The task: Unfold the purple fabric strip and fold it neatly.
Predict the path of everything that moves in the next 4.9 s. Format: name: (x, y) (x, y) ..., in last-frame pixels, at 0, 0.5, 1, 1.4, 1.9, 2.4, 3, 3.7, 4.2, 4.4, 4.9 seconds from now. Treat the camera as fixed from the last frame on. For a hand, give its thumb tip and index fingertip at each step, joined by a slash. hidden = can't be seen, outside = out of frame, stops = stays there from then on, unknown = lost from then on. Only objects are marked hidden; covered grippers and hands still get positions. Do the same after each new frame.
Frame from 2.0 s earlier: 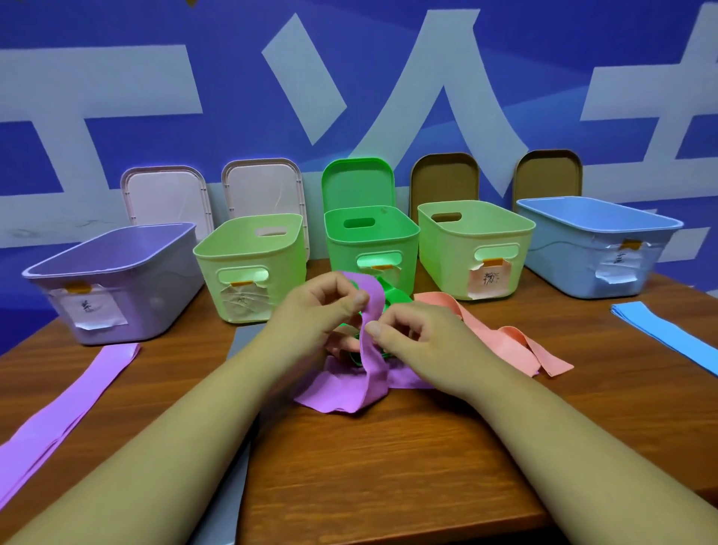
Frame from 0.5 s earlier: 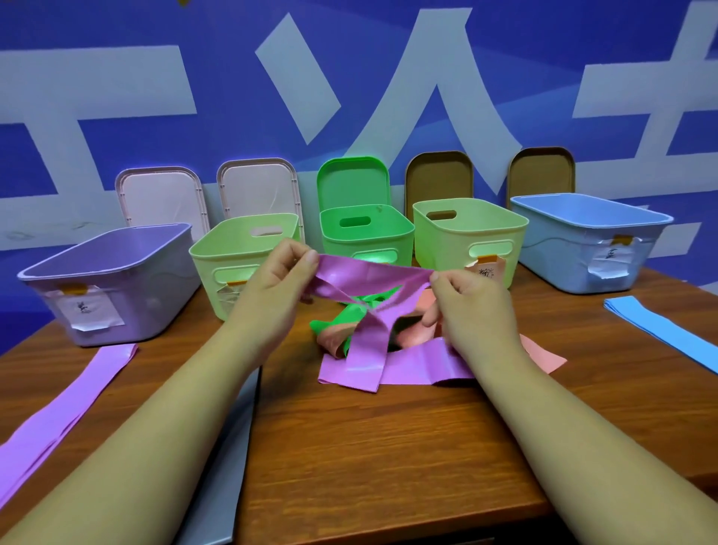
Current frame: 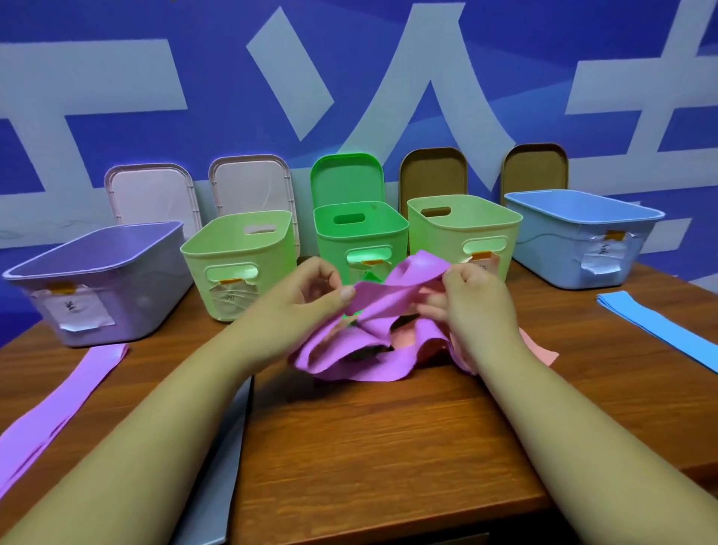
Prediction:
purple fabric strip: (370, 311) (384, 332) (388, 345) (390, 320) (398, 251) (403, 236) (391, 231) (351, 233) (310, 268) (256, 295) (80, 371)
left hand: (353, 293)/(341, 295) (359, 330)/(361, 326) (388, 337)/(389, 306) (378, 263)/(378, 255) (395, 119)/(392, 112) (381, 82)/(385, 79) (345, 93)/(351, 91) (249, 155)/(281, 130) (166, 234)/(200, 208) (109, 306)/(131, 277) outside
right hand: (448, 279)/(428, 283) (442, 277)/(429, 279) (433, 280)/(421, 282) (432, 277)/(419, 281) (429, 260)/(399, 274) (396, 293)/(386, 291) (394, 304)/(384, 294) (399, 298)/(392, 304) (399, 284)/(401, 295) (356, 276)/(365, 287) (206, 304)/(203, 315)

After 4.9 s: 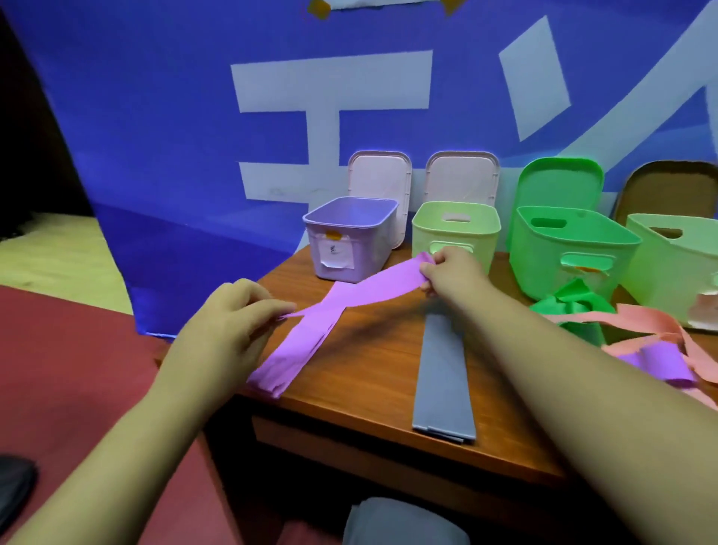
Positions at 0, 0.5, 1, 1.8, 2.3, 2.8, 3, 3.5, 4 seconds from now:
purple fabric strip: (361, 293) (307, 320) (305, 330) (304, 338) (312, 324) stops
purple fabric strip: (660, 362) (660, 362) (660, 362) (660, 362) (660, 362) (660, 362) (660, 362) (598, 357) (583, 314)
left hand: (275, 318)/(290, 304) (246, 380)/(264, 368) (252, 378)/(274, 365) (255, 394)/(278, 384) (319, 354)/(327, 363) (549, 339)/(549, 333) (547, 367)/(561, 339) (540, 351)/(551, 344) (560, 312)/(556, 312)
right hand: (426, 270)/(424, 278) (351, 276)/(349, 285) (345, 279)/(343, 277) (346, 284)/(343, 279) (374, 279)/(374, 282) (598, 309)/(596, 325) (599, 321)/(603, 344) (580, 333)/(586, 347) (571, 324)/(577, 346)

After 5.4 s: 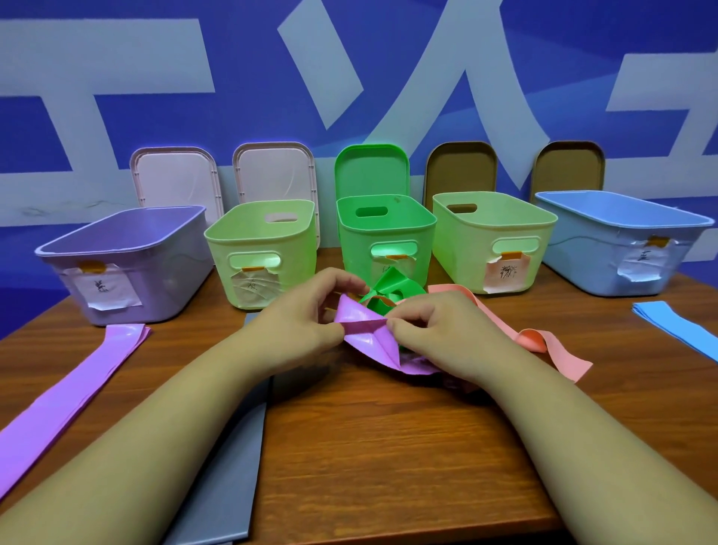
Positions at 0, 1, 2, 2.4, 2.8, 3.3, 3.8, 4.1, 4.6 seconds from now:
purple fabric strip: (378, 340) (386, 316) (359, 354) (369, 347) (369, 347) (363, 346) (382, 276) (398, 248) (366, 247)
left hand: (345, 330)/(365, 290) (352, 308)/(351, 278) (361, 312)/(358, 341) (367, 316)/(366, 327) (373, 327)/(357, 286) (367, 285)/(365, 275) (372, 159)/(368, 162) (397, 90)/(391, 104) (345, 97)/(348, 106)
right hand: (396, 325)/(401, 348) (414, 280)/(394, 283) (426, 266)/(411, 262) (413, 279)/(397, 286) (409, 282)/(398, 294) (398, 288)/(386, 296) (405, 271)/(380, 300) (395, 288)/(371, 294) (370, 336)/(355, 317)

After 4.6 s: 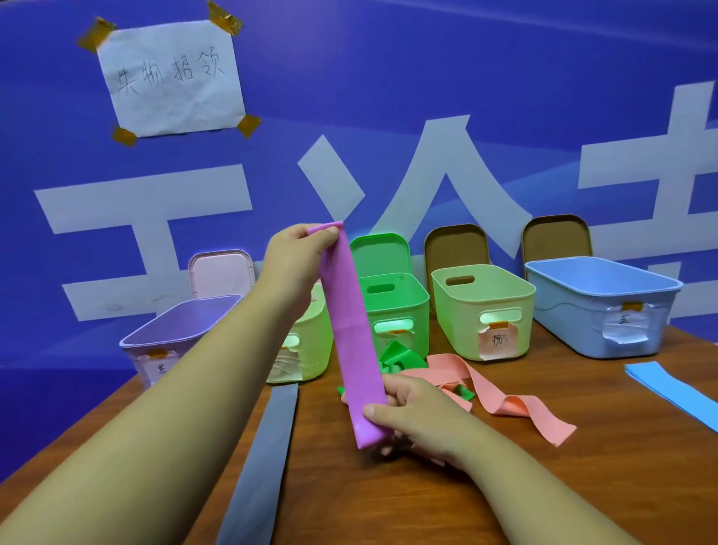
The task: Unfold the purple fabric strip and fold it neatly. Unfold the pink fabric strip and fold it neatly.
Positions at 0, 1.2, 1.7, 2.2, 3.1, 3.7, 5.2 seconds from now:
purple fabric strip: (353, 335) (238, 394) (129, 455) (115, 487) (144, 452) stops
pink fabric strip: (494, 399) (494, 399) (494, 399) (494, 399) (494, 399) (494, 399) (477, 397)
left hand: (334, 230)/(338, 233) (116, 422)/(127, 403) outside/(2, 530) outside (67, 514)/(62, 529) (350, 393)/(353, 387) (375, 382)/(381, 381)
right hand: (363, 406)/(352, 390) (337, 359)/(330, 347) (215, 373)/(202, 368) (186, 390)/(180, 389) (206, 396)/(206, 399) (409, 350)/(405, 357) (392, 363)/(388, 373)

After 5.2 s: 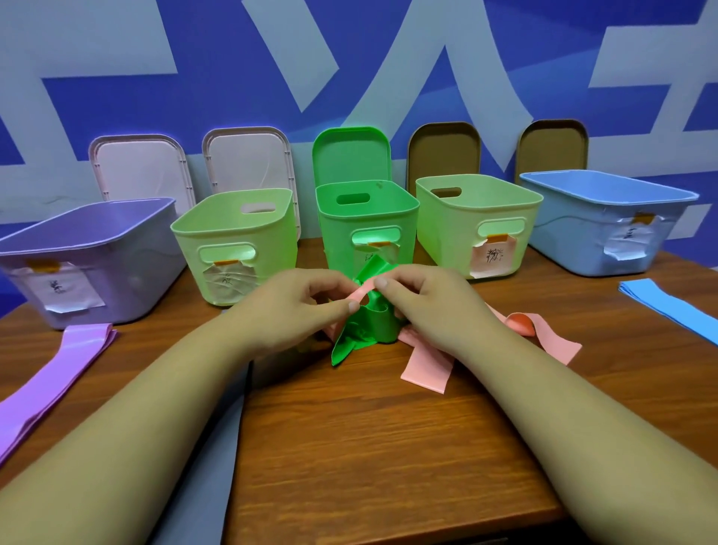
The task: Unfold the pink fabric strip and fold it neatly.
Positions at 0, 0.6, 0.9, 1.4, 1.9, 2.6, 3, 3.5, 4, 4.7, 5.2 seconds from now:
pink fabric strip: (494, 315) (491, 313) (413, 282) (462, 265) (510, 275) (524, 295) (498, 289) (499, 274) (493, 286) (495, 289) (496, 293)
left hand: (360, 301)/(366, 300) (361, 299)/(360, 306) (334, 279)/(337, 273) (390, 286)/(380, 269) (454, 330)/(462, 319) (524, 304)/(503, 277) (492, 263)/(479, 271) (486, 272)/(493, 263) (472, 265)/(488, 258) (488, 257)/(493, 286) (509, 260)/(497, 304)
right hand: (382, 278)/(373, 290) (374, 284)/(368, 287) (428, 263)/(420, 273) (477, 266)/(467, 275) (519, 256)/(502, 263) (518, 274)/(538, 269) (512, 272)/(528, 265) (506, 279)/(505, 279) (512, 269)/(493, 296) (502, 272)/(491, 288) (504, 277)/(500, 293)

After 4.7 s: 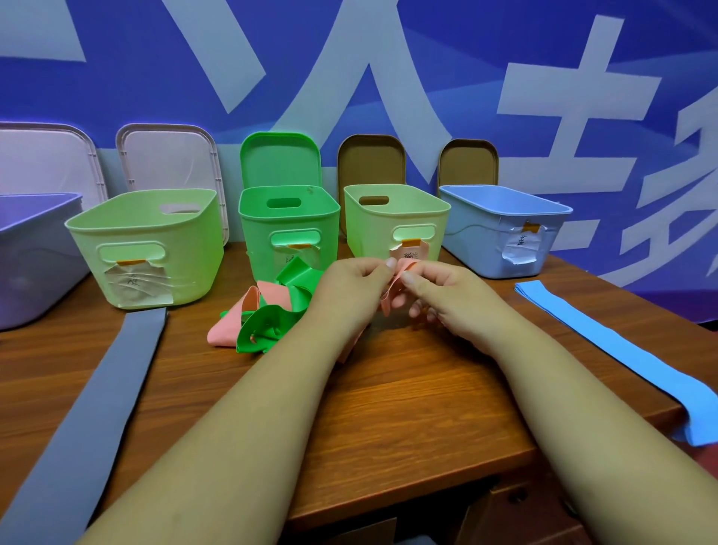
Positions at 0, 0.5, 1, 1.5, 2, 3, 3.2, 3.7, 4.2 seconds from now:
pink fabric strip: (396, 287) (397, 291) (391, 294) (396, 295) (398, 276) (401, 265) (405, 292) (414, 288) (427, 306)
left hand: (391, 258)/(397, 285) (407, 260)/(400, 301) (396, 265)/(398, 293) (401, 267)/(399, 295) (356, 244)/(358, 268) (368, 225)/(379, 240) (364, 218)/(368, 248) (385, 264)/(334, 300) (405, 269)/(414, 288)
right hand: (403, 271)/(394, 287) (406, 276)/(402, 291) (406, 284)/(400, 293) (412, 266)/(401, 285) (436, 285)/(429, 292) (445, 246)/(429, 242) (454, 247)/(437, 245) (469, 234)/(457, 235) (440, 247)/(425, 237)

